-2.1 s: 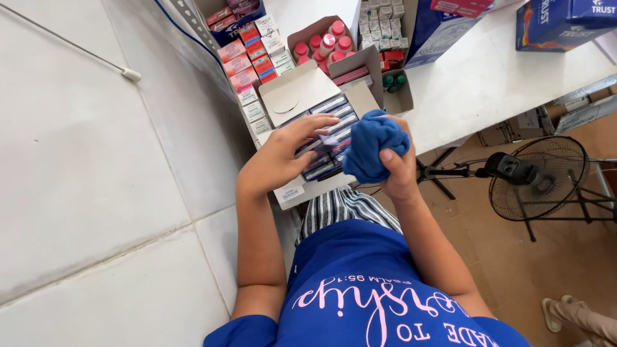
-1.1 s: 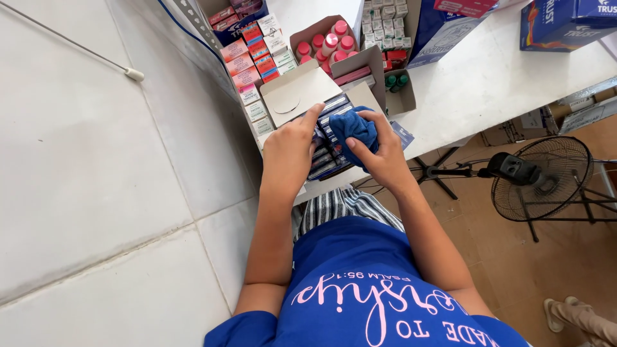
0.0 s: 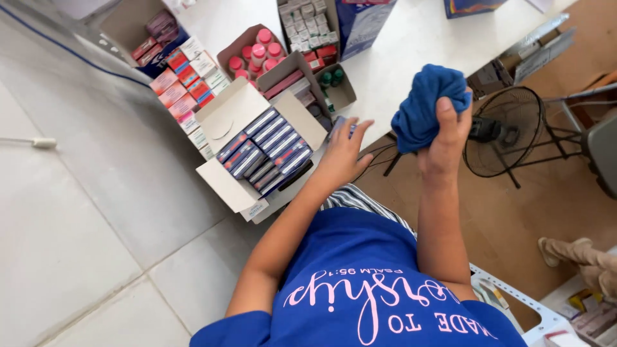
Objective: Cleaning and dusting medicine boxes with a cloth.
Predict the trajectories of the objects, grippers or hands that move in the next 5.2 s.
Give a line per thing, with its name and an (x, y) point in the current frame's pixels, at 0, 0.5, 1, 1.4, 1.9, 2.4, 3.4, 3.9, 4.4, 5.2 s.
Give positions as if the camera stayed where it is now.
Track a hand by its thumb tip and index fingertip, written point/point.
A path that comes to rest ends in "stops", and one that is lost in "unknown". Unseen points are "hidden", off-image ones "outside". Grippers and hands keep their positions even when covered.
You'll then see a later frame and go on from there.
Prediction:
blue cloth: (429, 106) (418, 109) (342, 171) (377, 187) (338, 303) (374, 246) (341, 196) (292, 229) (412, 209) (358, 179)
small blue Trust box: (339, 128) (358, 121) (345, 133) (325, 217) (316, 294) (310, 314) (319, 260) (288, 157) (329, 181) (333, 211)
left hand: (371, 158)/(371, 122) (354, 141)/(363, 115) (306, 140)/(338, 106) (308, 200)/(320, 172) (271, 309)/(316, 192) (269, 307)/(347, 213) (295, 205)/(328, 166) (249, 157)/(283, 144) (313, 178)/(318, 147) (334, 203)/(324, 169)
right hand: (444, 99)/(440, 81) (422, 101)/(427, 84) (320, 187)/(343, 158) (375, 210)/(378, 162) (315, 287)/(349, 294) (361, 292)/(371, 219) (318, 201)/(345, 187) (291, 224)/(290, 233) (394, 185)/(434, 210) (341, 186)/(357, 160)

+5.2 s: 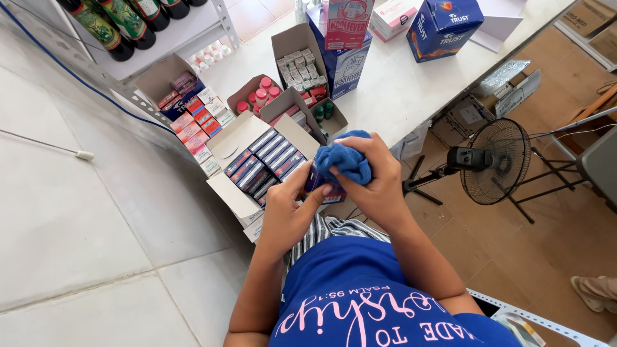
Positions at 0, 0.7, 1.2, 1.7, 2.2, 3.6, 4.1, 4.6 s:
blue cloth: (344, 161) (320, 176) (344, 182) (321, 204) (361, 184) (323, 162) (303, 168) (296, 173)
small blue Trust box: (325, 184) (313, 159) (299, 196) (300, 229) (281, 184) (264, 172) (270, 180) (269, 175)
left hand: (329, 188)/(318, 161) (291, 172)/(313, 147) (274, 188)/(296, 179) (285, 244)/(329, 164) (296, 186)/(267, 157) (271, 180)/(250, 167) (275, 187)/(262, 175) (272, 183)/(260, 159)
right hand: (332, 169)/(341, 144) (308, 190)/(316, 158) (338, 195)/(336, 162) (309, 213)/(315, 189) (342, 196)/(354, 164) (314, 174)/(316, 150) (302, 181)/(297, 158) (297, 186)/(290, 164)

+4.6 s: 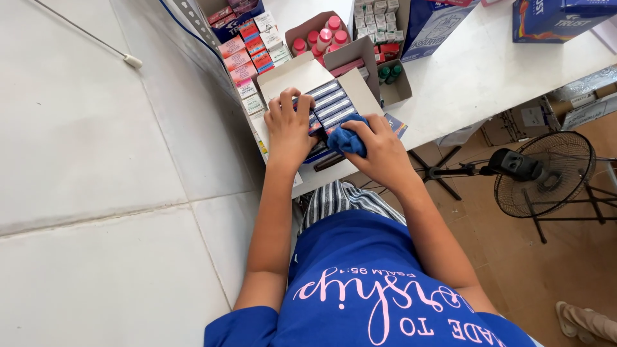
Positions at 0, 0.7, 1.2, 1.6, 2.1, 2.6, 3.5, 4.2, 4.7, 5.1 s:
blue cloth: (348, 138) (473, 110) (492, 113) (438, 118) (437, 141) (406, 181) (442, 153) (412, 180) (374, 185) (408, 146)
small blue Trust box: (313, 130) (297, 141) stops
small blue Trust box: (394, 126) (394, 126) (394, 128) (422, 96) (373, 161) (360, 197) (387, 186) (370, 181) (358, 170) (350, 162)
left hand: (313, 140)/(309, 110) (410, 164)/(421, 135) (388, 133)/(409, 116) (415, 121)/(421, 89) (352, 155)/(373, 142) (350, 167)/(406, 151) (376, 206)/(402, 141) (348, 183)/(403, 134) (354, 185)/(388, 144) (333, 158)/(372, 133)
right hand: (345, 152)/(345, 125) (466, 104)/(482, 90) (486, 109)/(503, 97) (424, 133)/(438, 98) (433, 149)/(435, 116) (373, 172)/(406, 169) (435, 160)/(437, 132) (379, 178)/(417, 171) (355, 185)/(367, 170) (390, 145)/(407, 128)

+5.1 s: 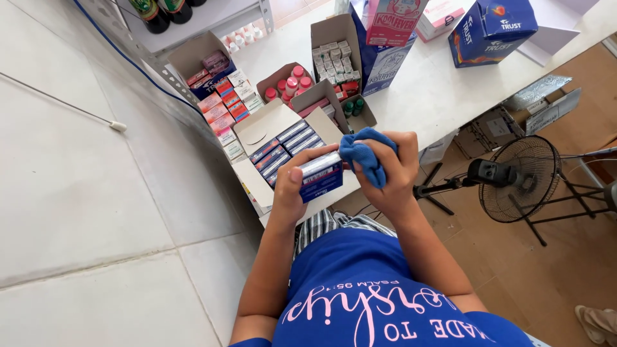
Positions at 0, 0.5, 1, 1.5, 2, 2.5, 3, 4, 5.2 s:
blue cloth: (365, 154) (345, 183) (335, 196) (375, 200) (360, 179) (394, 183) (381, 192) (363, 193) (333, 220)
small blue Trust box: (320, 175) (306, 178) (331, 151) (344, 164) (341, 167) (341, 178) (345, 189) (332, 197) (296, 175)
left hand: (300, 172)/(336, 149) (273, 158)/(308, 162) (311, 150)/(321, 142) (339, 167)/(341, 138) (320, 168)/(353, 141) (315, 164)/(340, 156) (328, 185)/(340, 151) (327, 206)/(360, 161) (249, 166)/(274, 146)
right hand: (351, 156)/(361, 140) (328, 201)/(335, 169) (326, 191)/(329, 191) (361, 210)/(368, 185) (345, 177)/(359, 160) (382, 189)/(394, 165) (366, 193)/(384, 175) (342, 196)/(359, 176) (322, 216)/(330, 222)

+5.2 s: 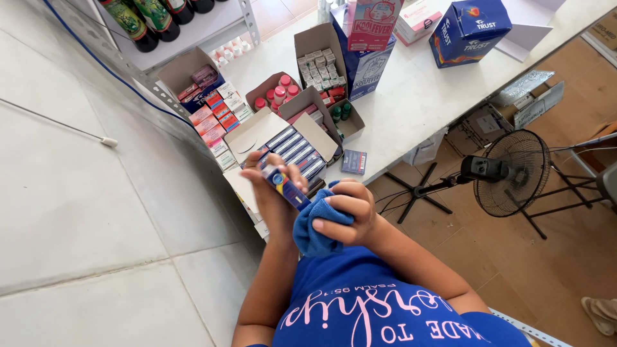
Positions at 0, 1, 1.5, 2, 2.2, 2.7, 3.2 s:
blue cloth: (320, 224) (359, 173) (323, 172) (312, 176) (311, 177) (317, 174) (393, 134)
small blue Trust box: (283, 182) (316, 176) (283, 180) (279, 172) (278, 175) (286, 180) (274, 183)
left hand: (237, 175)/(261, 156) (322, 191)/(322, 169) (286, 188)/(277, 174) (283, 181)/(266, 168) (281, 185)/(265, 172) (292, 191)/(272, 149) (370, 181)/(366, 156)
right hand: (310, 220)/(316, 225) (344, 179)/(355, 153) (315, 182)/(316, 160) (308, 192)/(304, 167) (309, 192)/(306, 168) (314, 189)/(311, 167) (383, 131)/(391, 120)

